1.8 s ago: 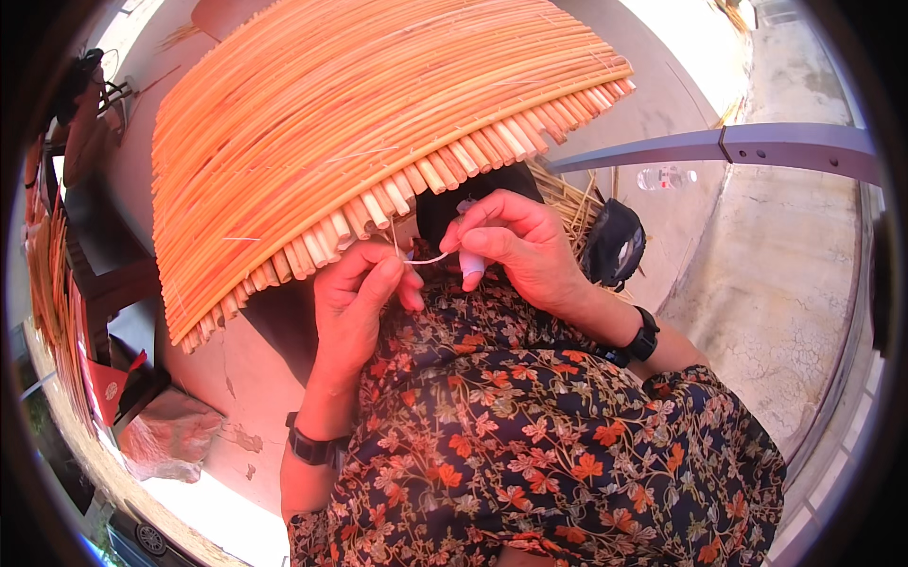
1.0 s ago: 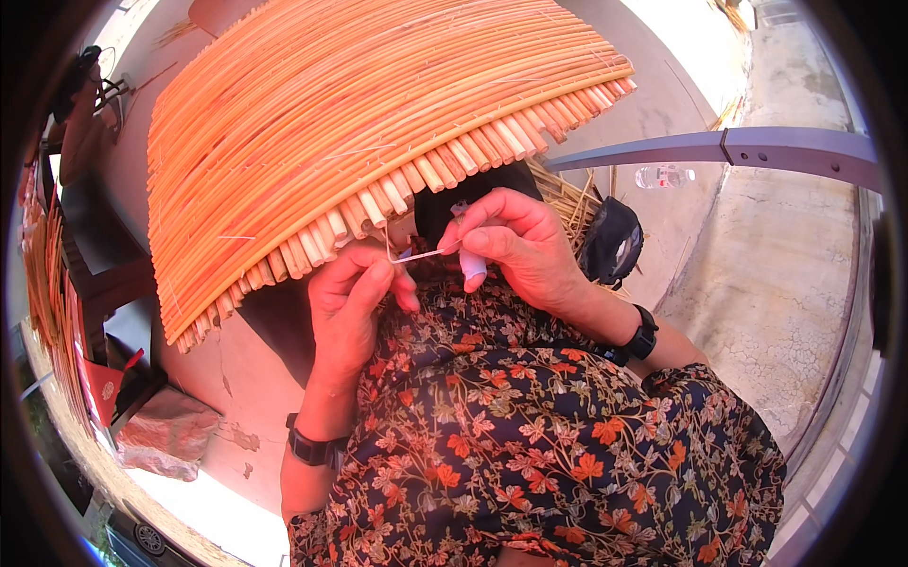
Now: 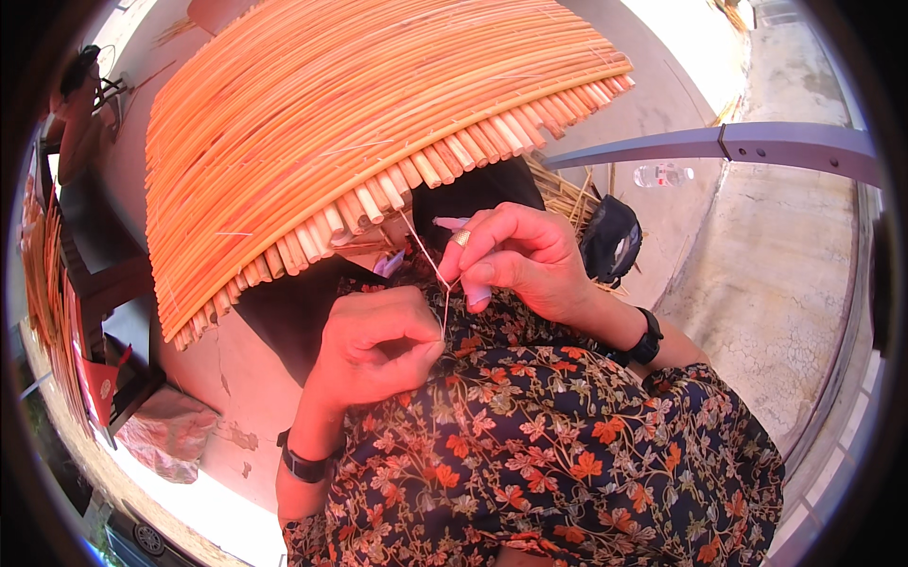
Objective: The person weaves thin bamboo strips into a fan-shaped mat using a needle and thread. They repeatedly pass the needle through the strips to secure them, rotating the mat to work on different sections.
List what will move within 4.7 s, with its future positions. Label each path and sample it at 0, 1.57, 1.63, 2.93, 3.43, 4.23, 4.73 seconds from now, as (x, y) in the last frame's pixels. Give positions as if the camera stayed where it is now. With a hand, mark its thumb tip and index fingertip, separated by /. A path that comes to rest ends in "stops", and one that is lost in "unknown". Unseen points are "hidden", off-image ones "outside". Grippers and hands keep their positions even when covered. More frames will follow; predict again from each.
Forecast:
needle with white thread: (445, 301) (458, 279) (458, 279) (436, 276) (384, 263) (383, 269) (384, 283)
left hand: (438, 345)/(428, 347) (442, 288)/(443, 290) (442, 288)/(444, 289) (433, 288)/(445, 278) (370, 279)/(371, 254) (364, 272)/(371, 264) (359, 284)/(368, 290)
right hand: (474, 264)/(466, 258) (486, 256)/(472, 256) (486, 252)/(472, 254) (452, 258)/(442, 251) (405, 264)/(399, 267) (399, 273)/(402, 268) (402, 297)/(400, 295)

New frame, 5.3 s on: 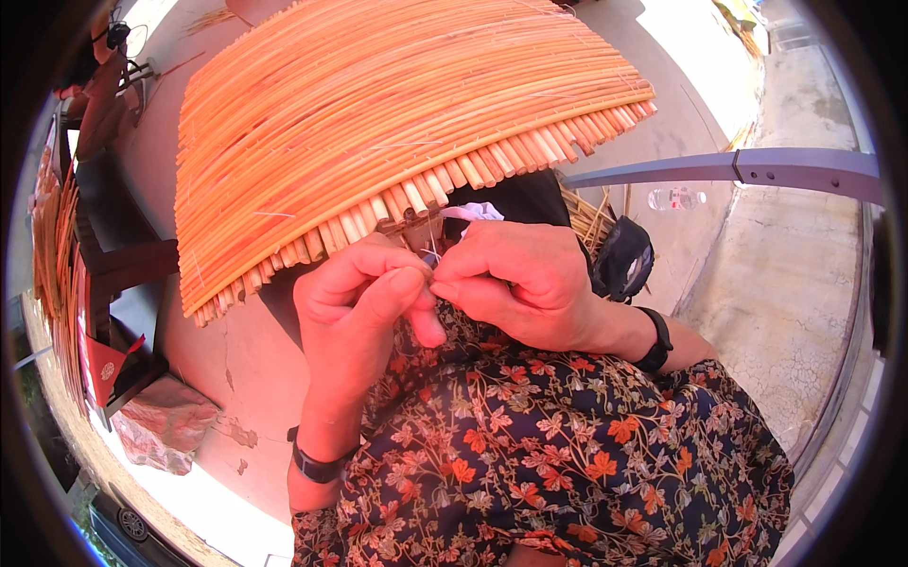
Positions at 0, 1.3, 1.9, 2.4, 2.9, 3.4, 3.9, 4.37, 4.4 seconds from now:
bamboo strip mat: (386, 128) (393, 117) outside outside outside outside outside stops
needle with white thread: (431, 271) (476, 247) outside hidden hidden hidden hidden hidden hidden
left hand: (405, 271)/(418, 270) (371, 220)/(368, 169) unknown
right hand: (447, 287)/(447, 288) (498, 233)/(491, 238) outside unknown

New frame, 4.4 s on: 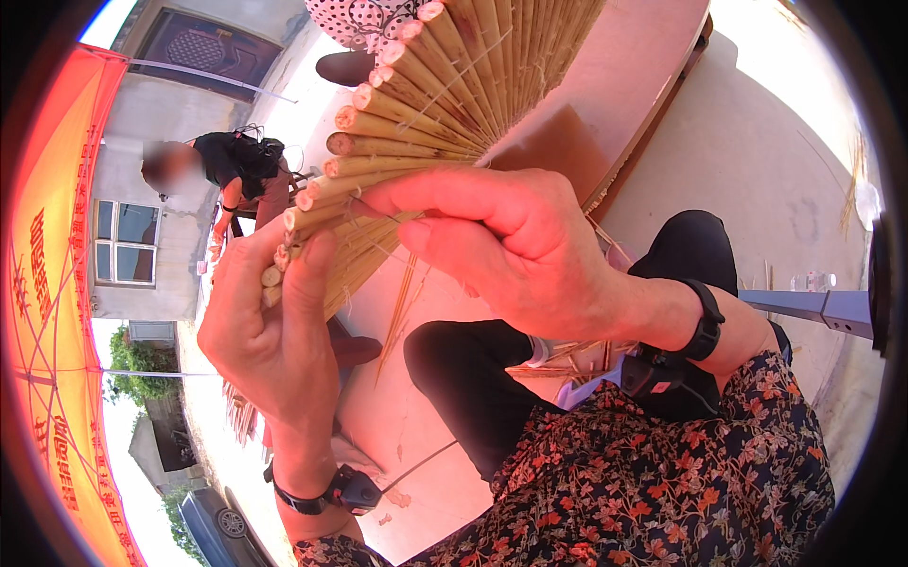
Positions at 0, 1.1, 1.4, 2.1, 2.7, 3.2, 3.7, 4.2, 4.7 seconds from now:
bamboo strip mat: (447, 99) (540, 311) (538, 316) (524, 320) (537, 326) (538, 324) (523, 327) stops
needle with white thread: (377, 210) hidden hidden hidden (573, 380) (566, 366) (551, 380) (534, 334) (566, 254)
left hand: (317, 240)/(298, 225) (507, 426)/(485, 389) (513, 427)/(495, 394) (511, 422)/(500, 391) (527, 421)/(521, 392) (531, 414)/(529, 387) (529, 409)/(527, 384) (531, 408)/(531, 385) (539, 411)/(530, 388)
right hand: (414, 230)/(374, 208) (581, 403)/(567, 379) (596, 398)/(587, 392) (584, 400)/(584, 402) (585, 397)/(580, 397) (601, 387)/(585, 375) (573, 391)/(572, 375) (527, 349)/(538, 350) (572, 253)/(570, 267)

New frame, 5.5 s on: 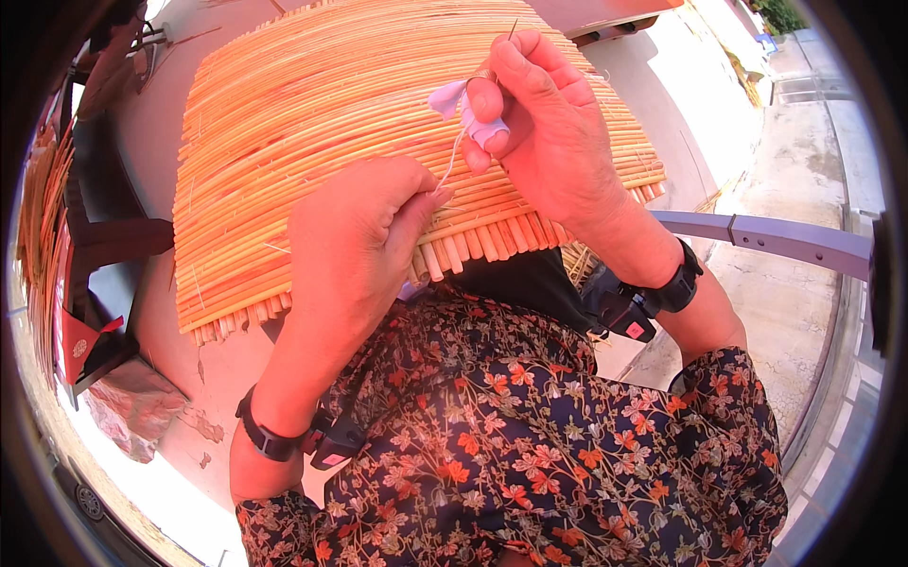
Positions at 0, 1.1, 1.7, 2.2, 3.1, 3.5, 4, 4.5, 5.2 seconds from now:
bamboo strip mat: (390, 128) (384, 144) (379, 149) (380, 148) (372, 148) (311, 123) outside outside outside
needle with white thread: (509, 35) (464, 219) (463, 228) (464, 229) (452, 251) (413, 166) hidden hidden hidden
left hand: (442, 203)/(421, 192) (390, 259)/(385, 222) (370, 253)/(377, 234) (372, 254)/(379, 234) (373, 257)/(382, 236) (348, 230)/(312, 170) unknown
right hand: (512, 39)/(500, 61) (481, 218)/(483, 206) (491, 222)/(482, 218) (507, 218)/(478, 216) (435, 205)/(486, 194) (432, 139)/(443, 142) unknown

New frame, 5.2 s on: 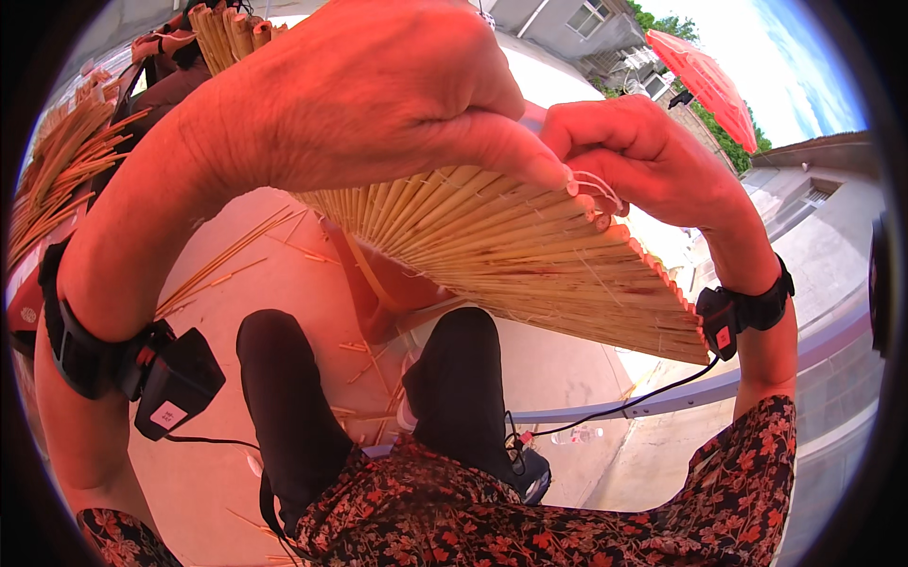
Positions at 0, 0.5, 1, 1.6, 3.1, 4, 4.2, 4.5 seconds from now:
bamboo strip mat: (504, 248) (516, 259) (533, 271) (517, 303) (501, 358) (510, 350) (508, 350) (516, 342)
needle with white thread: (596, 186) (590, 201) (528, 197) (510, 353) (487, 435) hidden hidden hidden
left hand: (531, 184)/(433, 108) (532, 205)/(446, 129) (506, 195)/(445, 135) (507, 370)/(464, 317) (503, 437)/(456, 393) (495, 433)/(454, 385) (490, 433)/(446, 385) (493, 415)/(450, 375)
right hand: (562, 174)/(550, 186) (556, 183)/(540, 180) (556, 186)/(491, 122) (527, 397)/(514, 381) (475, 437)/(477, 402) (518, 407)/(498, 407) (505, 414)/(489, 416) (504, 411)/(493, 414)

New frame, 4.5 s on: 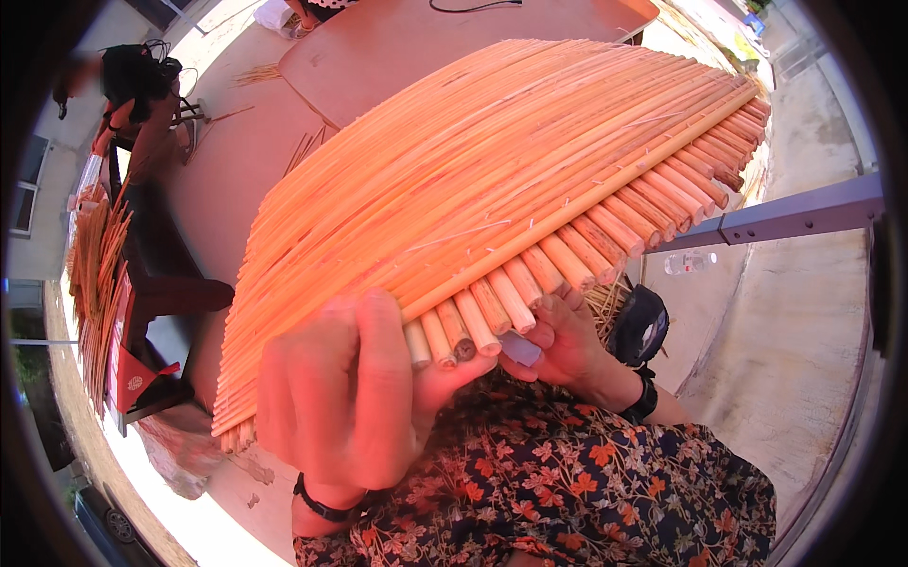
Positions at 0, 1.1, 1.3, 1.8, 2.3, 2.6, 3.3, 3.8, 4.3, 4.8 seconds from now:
bamboo strip mat: (475, 198) outside outside outside outside outside (479, 184) (462, 184) (464, 195) (463, 199)
needle with white thread: hidden (306, 16) (292, 63) (273, 47) (261, 42) (295, 112) hidden hidden hidden hidden
left hand: (457, 335)/(366, 290) (189, 17)/(184, 68) (190, 11)/(180, 75) outside/(176, 54) (183, 19)/(172, 81) (229, 96)/(207, 115) (502, 346)/(407, 285) (490, 326)/(415, 281) (492, 335)/(426, 287) (493, 341)/(430, 299)
right hand: (543, 290)/(527, 298) (321, 38)/(343, 40) (325, 79)/(346, 79) (309, 64)/(265, 36) (305, 64)/(253, 43) (360, 134)/(309, 142) (525, 338)/(510, 342) (538, 338)/(525, 342) (532, 335)/(519, 339) (526, 333)/(515, 339)

